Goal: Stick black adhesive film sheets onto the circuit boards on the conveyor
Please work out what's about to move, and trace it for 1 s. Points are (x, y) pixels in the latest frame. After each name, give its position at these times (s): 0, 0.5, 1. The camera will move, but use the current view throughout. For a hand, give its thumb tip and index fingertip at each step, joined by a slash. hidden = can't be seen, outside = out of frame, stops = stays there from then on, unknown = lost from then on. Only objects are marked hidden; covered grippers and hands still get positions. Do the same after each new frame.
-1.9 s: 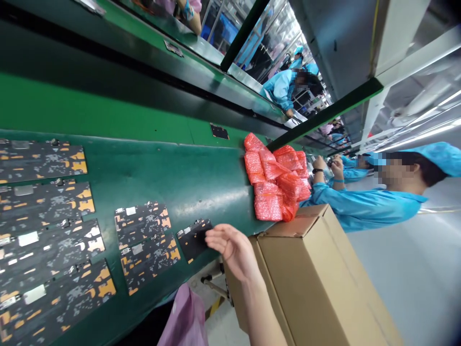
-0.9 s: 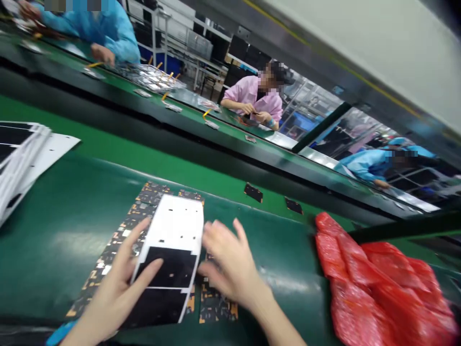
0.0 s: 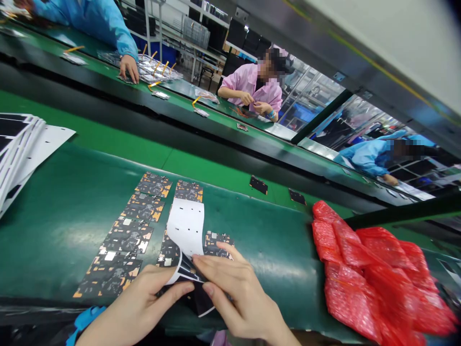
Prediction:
white backing sheet with black films: (185, 245) (194, 242) (200, 250)
black adhesive film: (189, 268) (193, 258) (206, 244)
black adhesive film: (202, 301) (194, 297) (199, 290)
left hand: (190, 284)/(189, 295) (187, 283)/(187, 292) (186, 276)/(190, 251)
right hand: (208, 288)/(188, 266) (210, 279)/(197, 264) (224, 253)/(215, 253)

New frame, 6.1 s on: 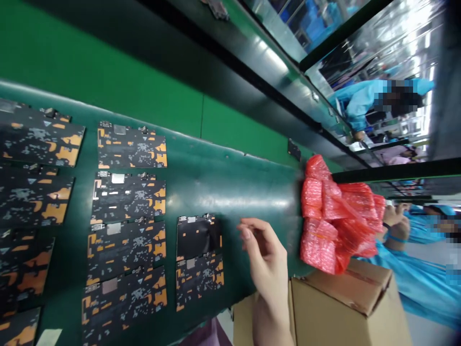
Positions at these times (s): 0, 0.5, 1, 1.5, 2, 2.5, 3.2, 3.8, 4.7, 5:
white backing sheet with black films: hidden hidden (226, 254) (270, 250) (270, 235) (284, 241) (282, 242) (294, 257) (278, 256) (275, 255)
black and orange circuit board: (199, 236) (199, 232) (204, 233) (201, 226) (202, 224) stops
black adhesive film: (198, 237) (199, 233) (204, 234) (201, 227) (202, 225) stops
black adhesive film: hidden hidden hidden hidden hidden hidden (200, 298) (202, 306) (202, 309) (202, 310)
right hand: (244, 228)/(239, 222) (233, 212)/(221, 208) (214, 232)/(195, 229) (217, 222)/(196, 218) (231, 197)/(218, 191) (240, 210)/(222, 199) (236, 215)/(225, 210) (240, 223)/(226, 221) (231, 232)/(213, 226) (229, 230)/(210, 223)

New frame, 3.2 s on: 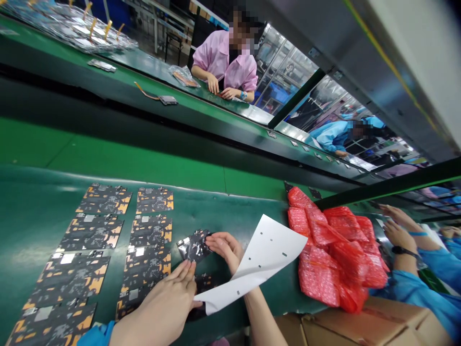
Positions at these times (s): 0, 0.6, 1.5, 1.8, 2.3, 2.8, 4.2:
white backing sheet with black films: (259, 261) (266, 271) (254, 271) (251, 270) (254, 272) (237, 280) (173, 240)
black and orange circuit board: (195, 246) (196, 245) (197, 246) (197, 246) (197, 247) (199, 249) (217, 184)
black adhesive film: (195, 247) (196, 246) (197, 247) (197, 247) (197, 248) (199, 250) (217, 184)
black adhesive film: (197, 311) (197, 314) (197, 316) (197, 316) (197, 315) (192, 315) (185, 270)
left hand: (189, 296)/(196, 279) (182, 294)/(195, 277) (182, 296)/(195, 277) (183, 295)/(195, 276) (187, 296)/(196, 276) (175, 300)/(195, 295) (155, 310)/(162, 314)
right hand: (217, 238)/(214, 237) (219, 242)/(214, 244) (222, 258)/(209, 253) (220, 256)/(206, 250) (220, 263)/(207, 255) (219, 268)/(207, 257) (200, 253)/(194, 254)

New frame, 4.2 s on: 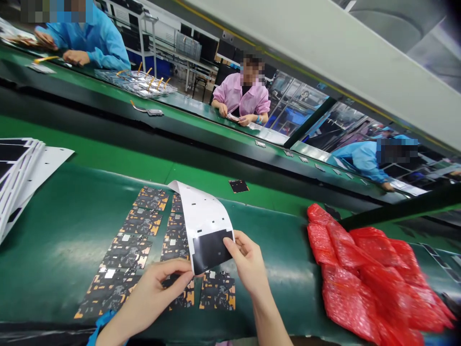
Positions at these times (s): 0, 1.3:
white backing sheet with black films: (204, 226) (203, 215)
black adhesive film: (212, 250) (222, 248)
left hand: (191, 273)/(194, 282) (219, 268)/(222, 275)
right hand: (224, 237)/(219, 240) (230, 276)/(220, 261)

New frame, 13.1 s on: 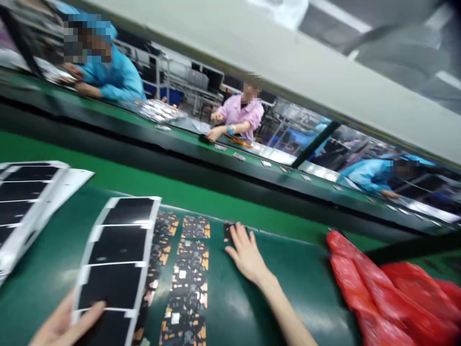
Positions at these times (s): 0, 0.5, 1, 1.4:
black and orange circuit board: (232, 234) (243, 203) stops
black adhesive film: (232, 234) (243, 203) stops
white backing sheet with black films: hidden (147, 311) (176, 314) (187, 329)
right hand: (224, 258)/(228, 233) (173, 290)/(170, 263) (186, 314)/(173, 292) (206, 313)/(185, 324)

